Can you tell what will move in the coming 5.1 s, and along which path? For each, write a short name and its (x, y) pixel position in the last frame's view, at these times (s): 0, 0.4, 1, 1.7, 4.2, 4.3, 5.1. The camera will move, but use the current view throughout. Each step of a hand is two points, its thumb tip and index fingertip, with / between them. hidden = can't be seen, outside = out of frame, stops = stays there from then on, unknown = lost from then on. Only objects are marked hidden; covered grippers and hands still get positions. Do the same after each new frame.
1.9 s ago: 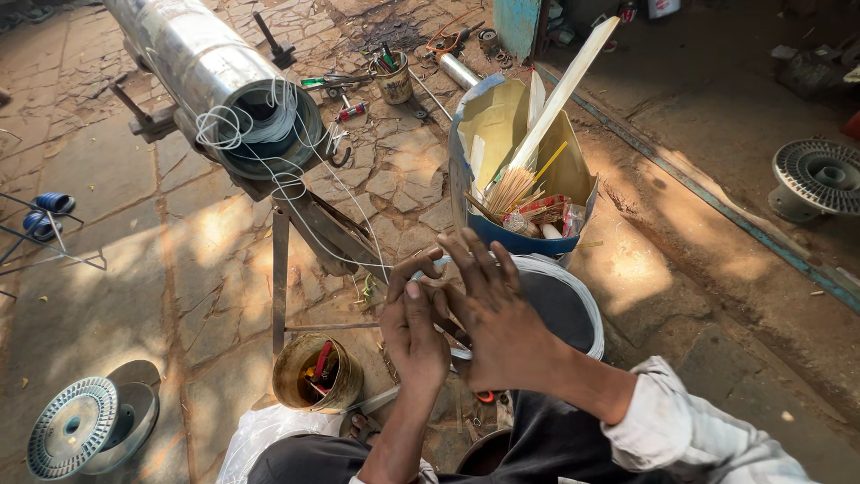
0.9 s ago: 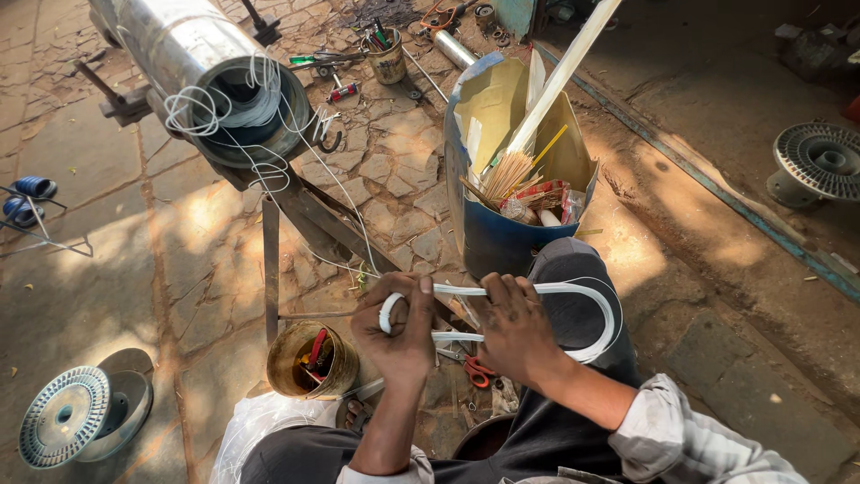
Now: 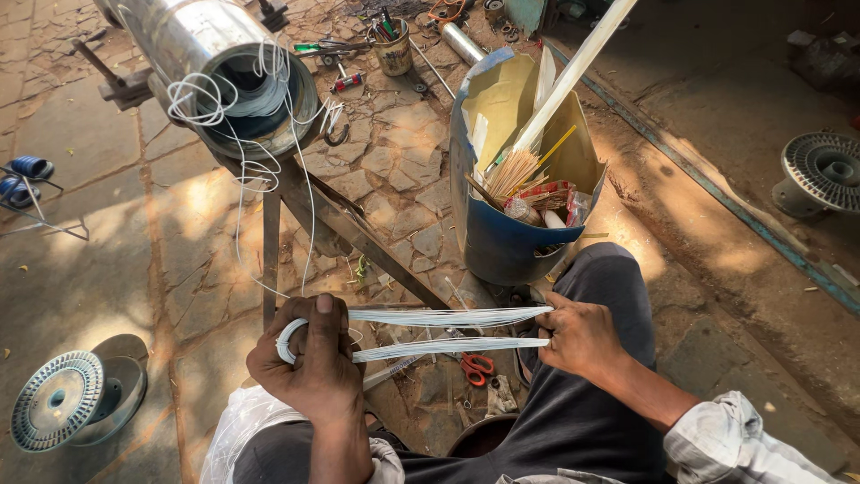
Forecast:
white wire coil: (423, 331) (407, 328) (426, 336) (436, 304) (432, 321) (457, 304) (493, 389)
left hand: (325, 295)/(336, 314) (321, 293)/(337, 315) (433, 306)/(420, 351) (427, 294)/(408, 343) (427, 285)/(419, 274) (451, 304)/(436, 294) (483, 375)/(465, 363)
right hand: (547, 333)/(541, 320) (505, 366)/(496, 327) (442, 313)/(421, 292) (434, 361)/(425, 326) unknown

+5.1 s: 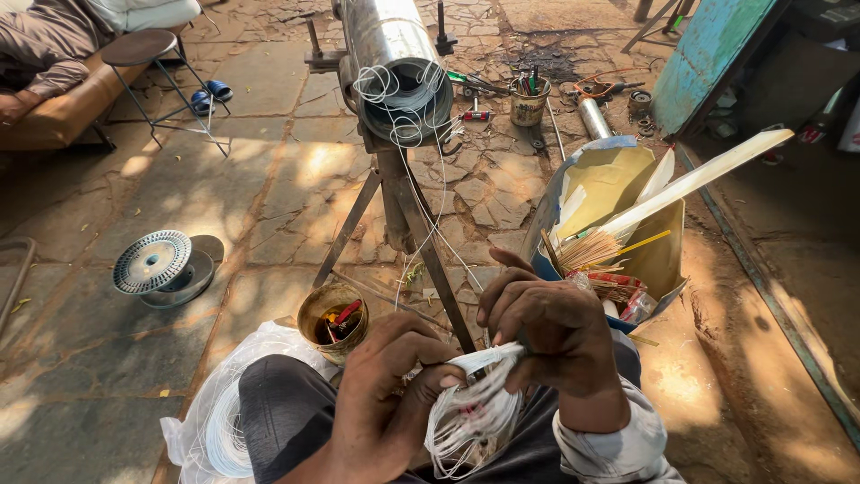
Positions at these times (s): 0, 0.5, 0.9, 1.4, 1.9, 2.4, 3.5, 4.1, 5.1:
white wire coil: (473, 401) (453, 344) (475, 307) (485, 304) (510, 296) (523, 297) (514, 301) (470, 307) (492, 372)
left hand: (470, 386)/(460, 369) (453, 367)/(439, 347) (457, 320)/(456, 305) (403, 168)/(387, 143) (355, 176)/(355, 171) (327, 148)/(327, 133) (341, 146)/(350, 134) (428, 326)/(419, 285) (466, 427)/(473, 385)
right hand: (517, 385)/(509, 350) (501, 335)/(489, 318) (513, 304)/(503, 294) (511, 310)/(498, 288) (547, 277)/(539, 255) (572, 273)/(559, 250) (559, 287)/(543, 261) (493, 298)/(484, 281) (400, 234)/(400, 204)

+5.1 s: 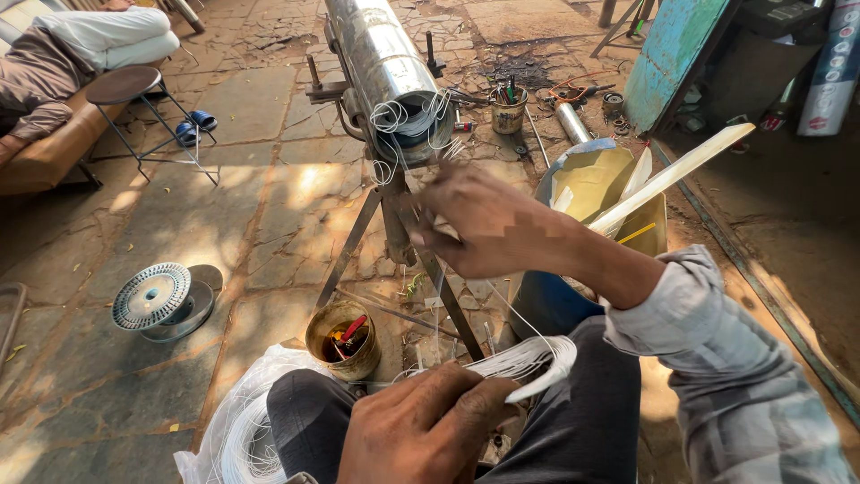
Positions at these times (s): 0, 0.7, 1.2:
white wire coil: (521, 366) (478, 313) (472, 293)
left hand: (503, 419)/(506, 379) (410, 206)/(411, 201) (385, 179)/(389, 178)
right hand: (417, 248)/(412, 219) (474, 237)/(466, 224) (453, 219)/(454, 191)

